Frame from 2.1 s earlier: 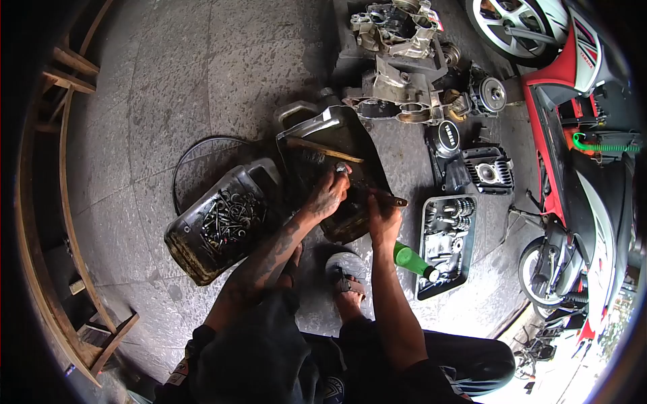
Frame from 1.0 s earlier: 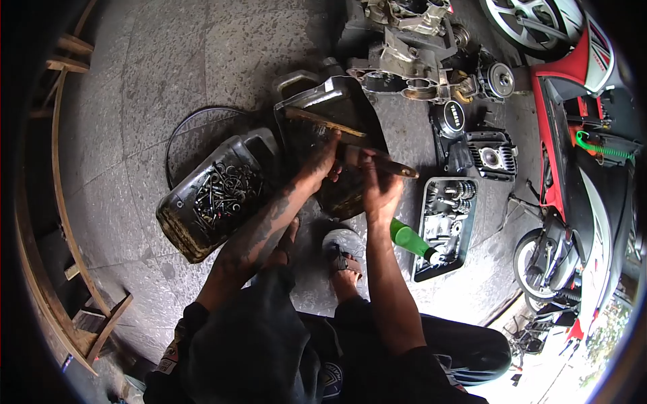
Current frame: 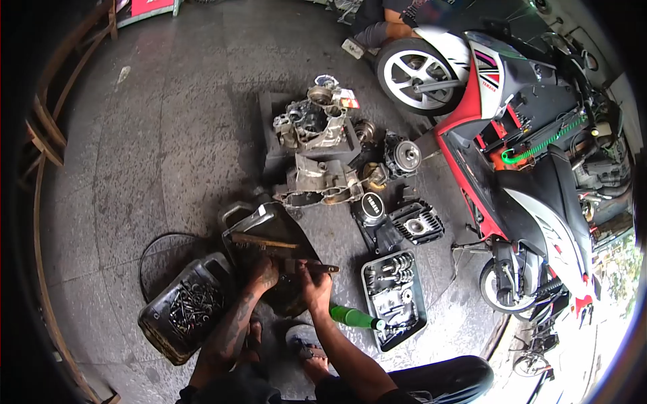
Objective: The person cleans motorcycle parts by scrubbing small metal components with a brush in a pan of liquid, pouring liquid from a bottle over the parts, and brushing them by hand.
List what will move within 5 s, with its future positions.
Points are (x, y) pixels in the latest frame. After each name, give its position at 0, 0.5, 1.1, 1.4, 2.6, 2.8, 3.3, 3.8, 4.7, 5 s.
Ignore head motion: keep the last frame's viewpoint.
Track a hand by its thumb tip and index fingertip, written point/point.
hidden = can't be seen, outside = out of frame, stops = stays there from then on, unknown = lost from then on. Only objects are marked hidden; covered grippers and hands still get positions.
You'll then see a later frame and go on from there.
left hand: (278, 266)/(272, 266) (265, 252)/(266, 251) (283, 263)/(274, 263) (277, 269)/(274, 266) (276, 264)/(275, 262) (276, 262)/(275, 263) (264, 244)/(272, 254) (280, 259)/(278, 265) (265, 244)/(272, 257) (270, 245)/(274, 255)

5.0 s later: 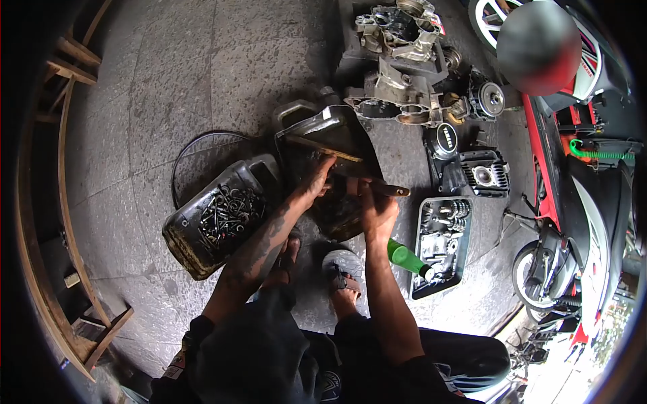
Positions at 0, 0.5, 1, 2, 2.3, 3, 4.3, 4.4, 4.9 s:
flat paintbrush with wooden handle: (372, 187) (365, 189) (375, 180) (366, 184) (365, 191) (359, 182) (367, 191) stops
small metal engine parts: (329, 179) (328, 163) (328, 175) (326, 176) (330, 166) (325, 172) (330, 168) (332, 167) (328, 177)
left hand: (332, 154)/(333, 167) (345, 164)/(336, 168) (333, 164)/(333, 176) (332, 156)/(338, 165) (326, 150)/(337, 168) (329, 152)/(336, 164) (344, 174)/(331, 163) (342, 175)/(332, 165) (325, 149)/(333, 172)

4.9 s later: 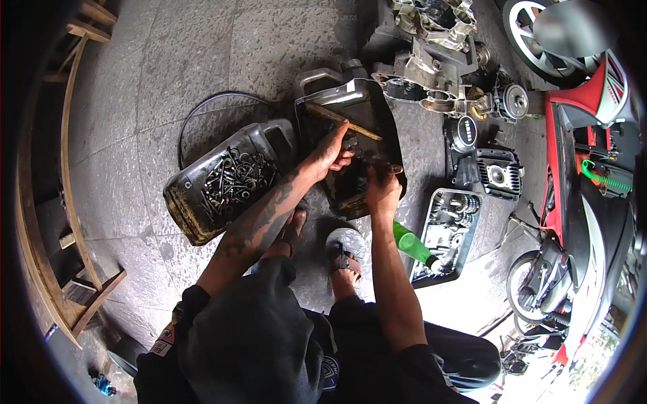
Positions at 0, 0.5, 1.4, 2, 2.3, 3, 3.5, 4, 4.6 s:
flat paintbrush with wooden handle: (381, 169) (392, 157) (376, 172) (347, 201) stops
long wooden wire brush: (343, 121) (343, 121) (343, 121) (342, 122) (383, 140) (368, 126) (373, 129) (370, 134) (387, 132)
small metal engine parts: (346, 150) (347, 146) (345, 135) (339, 125) (337, 123) (335, 132) (337, 135) (345, 137) (348, 131)
left hand: (347, 121)/(352, 146) (345, 128)/(350, 135) (354, 139)/(350, 132) (336, 116)/(344, 121) (344, 120)/(342, 117) (343, 127)/(344, 131) (339, 125)/(341, 127) (348, 129)/(348, 130) (352, 135)/(348, 121)
right hand: (373, 167)/(376, 163) (384, 153)/(385, 151) (375, 173)/(372, 163) (360, 147)/(365, 127) (388, 166)/(393, 153) (368, 147)/(373, 121) (372, 149)/(378, 125) (369, 156)/(375, 132) (388, 165)/(393, 138)

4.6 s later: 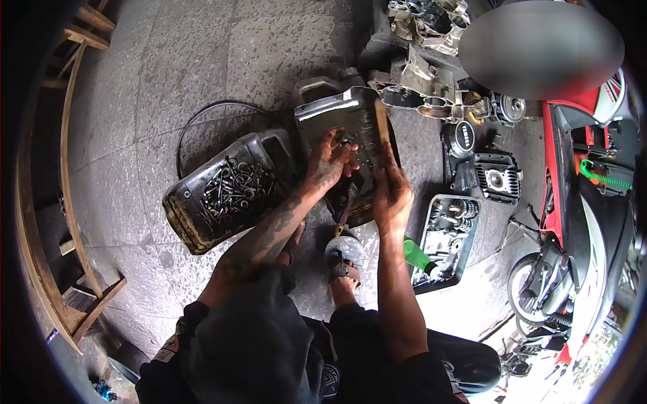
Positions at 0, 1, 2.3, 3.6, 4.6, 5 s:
long wooden wire brush: (384, 140) (383, 146) (367, 134) (392, 148) (381, 136) (374, 129)
left hand: (349, 144)/(345, 130) (349, 143)/(348, 133) (344, 138)/(347, 146) (349, 131)/(354, 125) (340, 137)/(342, 135) (334, 138)/(339, 135)
right hand: (385, 173)/(390, 147) (383, 165)/(385, 147) (370, 167)/(374, 142) (387, 177)/(394, 153) (377, 164)/(383, 140) (371, 156)/(378, 130)

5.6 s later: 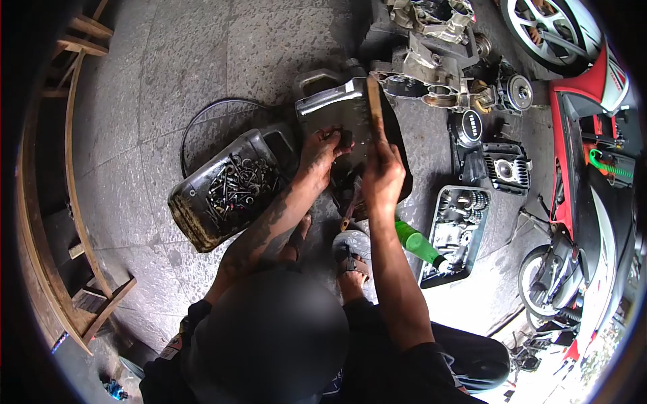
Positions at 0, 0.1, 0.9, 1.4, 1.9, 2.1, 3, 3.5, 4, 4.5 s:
flat paintbrush with wooden handle: (353, 204) (353, 204) (353, 204) (353, 204) (353, 204) (351, 206) (377, 144) (381, 176) (396, 148) (380, 176)
long wooden wire brush: (378, 123) (371, 132) (372, 134) (384, 126) (367, 157) stops
small metal engine parts: (340, 136) (338, 135) (341, 136) (342, 143) (335, 122) (326, 117) (342, 138) (341, 137) (344, 135) (343, 124)
left hand: (339, 134)/(343, 129) (338, 127)/(342, 124) (324, 117)/(347, 120) (334, 123)/(349, 131) (347, 121)/(344, 122) (343, 108)/(342, 122) (331, 121)/(345, 122) (338, 119)/(344, 124) (331, 111)/(345, 122) (345, 123)/(351, 119)
right hand: (377, 148)/(383, 123) (375, 164)/(378, 137) (372, 170)/(382, 143) (382, 153)/(389, 126) (362, 201)/(352, 185) (360, 205)/(351, 190) (373, 145)/(372, 141) (370, 174)/(373, 171) (395, 147)/(394, 141) (371, 175)/(372, 172)

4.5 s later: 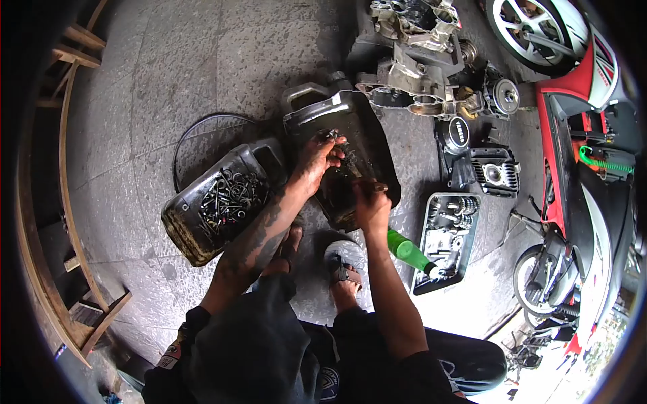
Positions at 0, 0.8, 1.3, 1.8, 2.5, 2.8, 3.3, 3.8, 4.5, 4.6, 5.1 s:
flat paintbrush with wooden handle: (368, 187) (370, 169) (365, 181) (369, 169) (371, 174) (371, 172) (349, 201) (333, 224) stops
small metal engine parts: (331, 137) (334, 145) (331, 147) (331, 155) (328, 156) (330, 157) (331, 146) (352, 165) (444, 223) (454, 229) (489, 255)
left hand: (332, 136)/(338, 132) (332, 138)/(340, 134) (330, 137)/(333, 141) (318, 135)/(333, 141) (308, 132)/(333, 143) (314, 135)/(334, 144) (343, 148)/(335, 129) (346, 142)/(355, 159) (315, 131)/(332, 125) (312, 130)/(329, 123) (346, 149)/(354, 139)
right hand: (359, 187)/(360, 183) (367, 170)/(367, 166) (357, 178)/(358, 175) (363, 167)/(364, 166) (367, 172)/(369, 168) (367, 170)/(368, 167) (351, 202)/(345, 191) (351, 173)/(358, 166) (366, 172)/(366, 166) (375, 175)/(376, 171) (485, 255)/(489, 253)

